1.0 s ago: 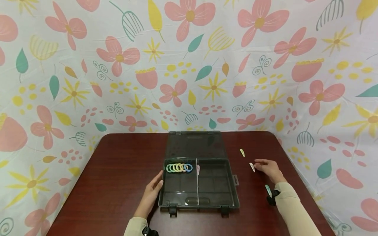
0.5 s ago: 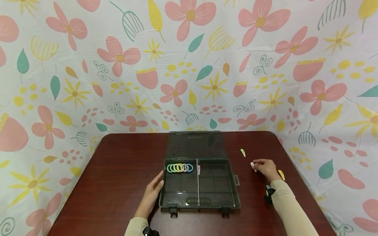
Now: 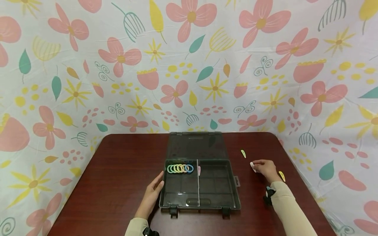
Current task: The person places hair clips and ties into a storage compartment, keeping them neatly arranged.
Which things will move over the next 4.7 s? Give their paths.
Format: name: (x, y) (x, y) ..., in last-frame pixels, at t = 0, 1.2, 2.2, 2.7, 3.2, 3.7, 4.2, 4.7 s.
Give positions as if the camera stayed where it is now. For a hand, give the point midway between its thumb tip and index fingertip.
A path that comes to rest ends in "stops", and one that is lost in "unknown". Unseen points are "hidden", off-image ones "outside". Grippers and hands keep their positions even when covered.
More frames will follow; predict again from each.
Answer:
white hair clip: (253, 167) (228, 155) (205, 166) (204, 170) stops
right hand: (259, 164) (234, 153) (212, 165) (211, 168) (210, 169) (209, 169) (210, 169) (221, 161)

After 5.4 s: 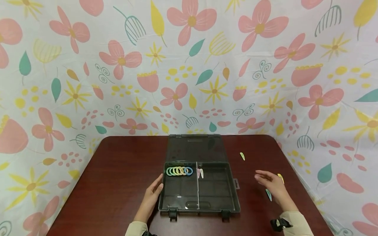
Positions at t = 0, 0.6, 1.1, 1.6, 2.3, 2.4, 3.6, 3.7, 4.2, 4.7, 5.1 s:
light blue hair clip: (269, 195) (269, 195) (268, 194) (269, 192) (264, 184) (262, 181) (216, 164) (213, 166) (206, 170) stops
right hand: (262, 174) (277, 188) (275, 193) (275, 192) (270, 184) (268, 180) (223, 163) (220, 164) (213, 168) (212, 171) (212, 172)

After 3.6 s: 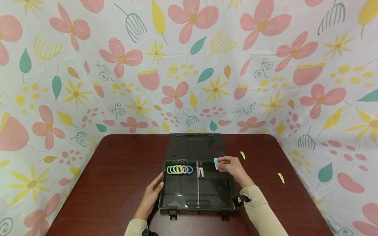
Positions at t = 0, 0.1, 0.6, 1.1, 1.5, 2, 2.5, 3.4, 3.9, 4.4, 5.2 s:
light blue hair clip: (216, 163) (213, 165) (206, 169) (205, 171) stops
right hand: (223, 162) (221, 163) (213, 167) (212, 170) (212, 171) (212, 171) (214, 169) (261, 156) (282, 164) unknown

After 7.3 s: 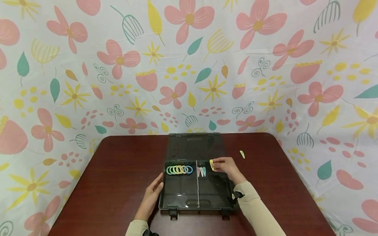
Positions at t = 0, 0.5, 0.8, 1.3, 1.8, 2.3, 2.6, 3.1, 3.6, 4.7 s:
yellow hair clip: (212, 165) (209, 168) (209, 171) stops
right hand: (219, 163) (216, 167) (215, 170) (215, 169) (215, 170) (216, 168) (222, 160) (240, 145) (251, 148) (249, 153)

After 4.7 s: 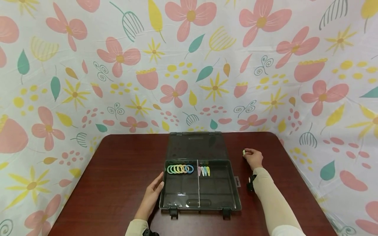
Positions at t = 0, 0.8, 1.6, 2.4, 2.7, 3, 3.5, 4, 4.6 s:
light green hair clip: (244, 153) (241, 151) (231, 151) (214, 166) (212, 167) (212, 169) stops
right hand: (251, 153) (249, 149) (239, 149) (220, 164) (220, 166) (219, 167) stops

